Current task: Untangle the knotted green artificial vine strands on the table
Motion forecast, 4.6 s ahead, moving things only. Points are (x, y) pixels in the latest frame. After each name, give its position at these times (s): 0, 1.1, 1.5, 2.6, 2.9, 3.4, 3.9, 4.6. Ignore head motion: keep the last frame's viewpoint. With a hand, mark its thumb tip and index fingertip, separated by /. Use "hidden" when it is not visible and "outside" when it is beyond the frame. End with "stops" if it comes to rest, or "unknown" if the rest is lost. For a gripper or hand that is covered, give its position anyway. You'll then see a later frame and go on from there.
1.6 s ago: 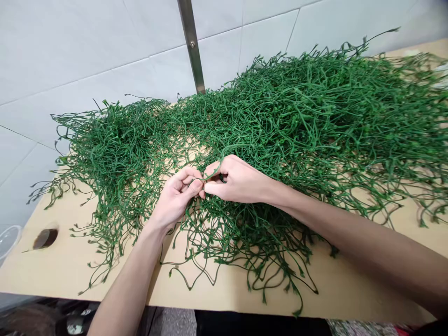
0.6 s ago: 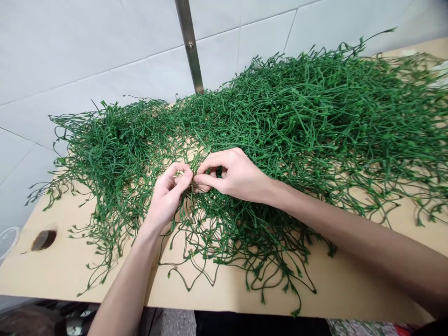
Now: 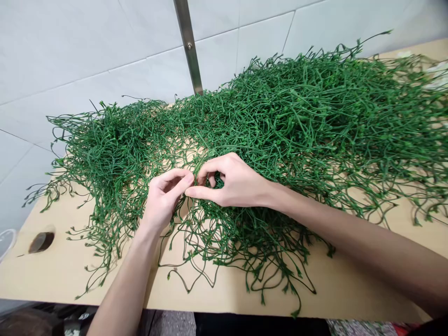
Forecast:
green artificial vine strand: (194, 178) (196, 178) (197, 181) (194, 179) (198, 183) (198, 178) (196, 177) (188, 171)
left hand: (196, 178)/(194, 179) (199, 175)/(185, 198) (201, 176)/(192, 198) (198, 181)/(182, 199) (200, 184)/(190, 205) (199, 183)/(193, 203) (195, 180)/(187, 201) (187, 174)/(190, 163)
right hand: (189, 191)/(202, 192) (200, 186)/(206, 188) (201, 189)/(208, 191) (203, 191)/(202, 198) (205, 193)/(216, 199) (208, 188)/(216, 198) (212, 182)/(212, 198) (190, 181)/(196, 189)

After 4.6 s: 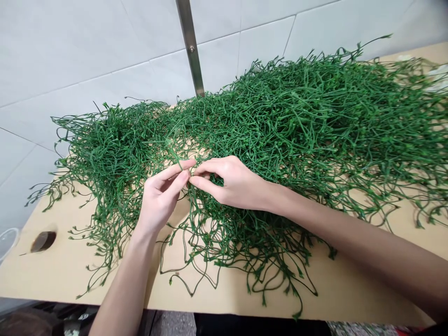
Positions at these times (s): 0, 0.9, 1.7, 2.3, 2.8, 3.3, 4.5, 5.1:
green artificial vine strand: (190, 172) (198, 174) (199, 176) (202, 178) (203, 181) (194, 176) (198, 181) (199, 176)
left hand: (189, 175)/(191, 164) (196, 175)/(196, 176) (203, 184)/(196, 179) (204, 183)/(201, 189) (204, 186)/(197, 202) (192, 173)/(193, 188) (200, 182)/(194, 181) (199, 177)/(195, 180)
right hand: (192, 181)/(197, 190) (207, 178)/(205, 185) (206, 177)/(208, 189) (207, 184)/(220, 192) (210, 186)/(216, 197) (210, 179)/(205, 188) (201, 194)/(203, 186) (202, 183)/(207, 197)

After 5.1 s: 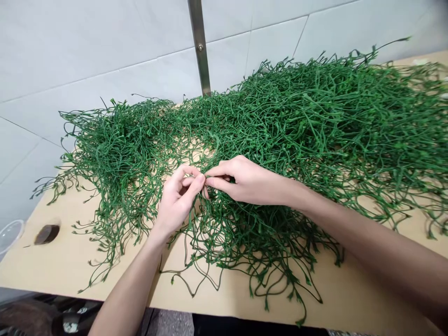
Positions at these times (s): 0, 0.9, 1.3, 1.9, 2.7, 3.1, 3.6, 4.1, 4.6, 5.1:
green artificial vine strand: (205, 175) (213, 181) (212, 187) (208, 183) (207, 183) (206, 181) (200, 180) (205, 181) stops
left hand: (206, 177)/(201, 180) (216, 188)/(211, 199) (218, 192)/(208, 197) (212, 180)/(207, 189) (207, 180)/(205, 191) (207, 178)/(204, 192) (202, 177)/(200, 191) (205, 180)/(205, 193) (205, 180)/(203, 194) (204, 178)/(201, 196)
right hand: (208, 183)/(213, 197) (215, 186)/(225, 195) (220, 189)/(225, 199) (213, 189)/(215, 192) (215, 189)/(216, 194) (205, 191)/(216, 191) (208, 177)/(209, 184) (211, 187)/(212, 193) (204, 200)/(213, 192) (203, 192)/(214, 185)

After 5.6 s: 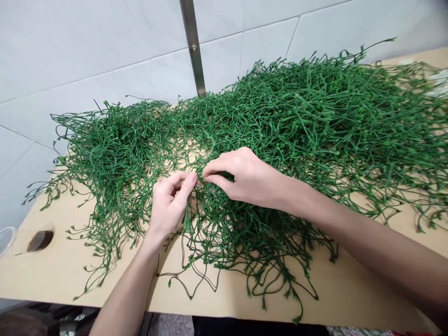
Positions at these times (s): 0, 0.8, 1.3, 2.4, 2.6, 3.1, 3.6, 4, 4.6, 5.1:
green artificial vine strand: (199, 178) (203, 181) (208, 182) (195, 177) (194, 175) (197, 176) (205, 182) (204, 181) (209, 184) (198, 184)
left hand: (196, 176)/(198, 187) (205, 181)/(201, 194) (206, 183)/(204, 198) (190, 170)/(192, 184) (187, 172)/(196, 180) (191, 176)/(195, 180) (201, 182)/(203, 186) (201, 182)/(202, 186) (208, 183)/(204, 185) (201, 180)/(195, 182)
right hand: (209, 176)/(206, 184) (206, 186)/(206, 193) (210, 186)/(223, 197) (214, 181)/(204, 187) (200, 179)/(205, 191) (197, 180)/(202, 196) (207, 186)/(208, 198) (206, 186)/(213, 198) (212, 187)/(219, 199) (192, 195)/(202, 197)

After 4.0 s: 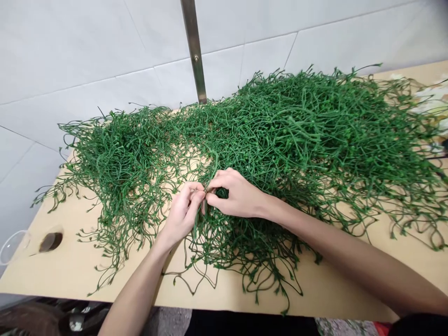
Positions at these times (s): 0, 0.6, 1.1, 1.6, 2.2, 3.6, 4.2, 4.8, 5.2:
left hand: (203, 193)/(204, 196) (210, 195)/(206, 195) (204, 193)/(198, 192) (200, 189)/(197, 189) (203, 192)/(200, 190) (206, 200)/(204, 198) (191, 184)/(193, 188) (197, 186)/(199, 190) (206, 198)/(199, 192)
right hand: (207, 196)/(213, 206) (213, 197)/(219, 208) (195, 206)/(204, 206) (205, 195)/(210, 203) (207, 197)/(210, 205) (211, 199)/(214, 209) (205, 193)/(208, 203) (201, 199)/(203, 204) (205, 193)/(205, 200)

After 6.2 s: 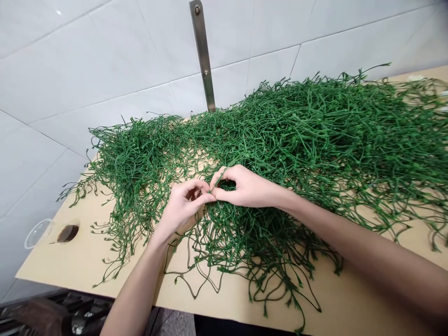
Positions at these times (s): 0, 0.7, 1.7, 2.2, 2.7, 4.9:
green artificial vine strand: (212, 189) (212, 189) (205, 187) (215, 183) (204, 182) (146, 157)
left hand: (217, 197)/(210, 195) (216, 194)/(210, 202) (197, 177)/(202, 193) (215, 196)/(210, 185) (199, 182)/(197, 181) (149, 159)/(154, 157)
right hand: (213, 194)/(210, 197) (213, 193)/(217, 201) (212, 183)/(208, 191) (212, 197)/(219, 205) (206, 193)/(206, 196) unknown

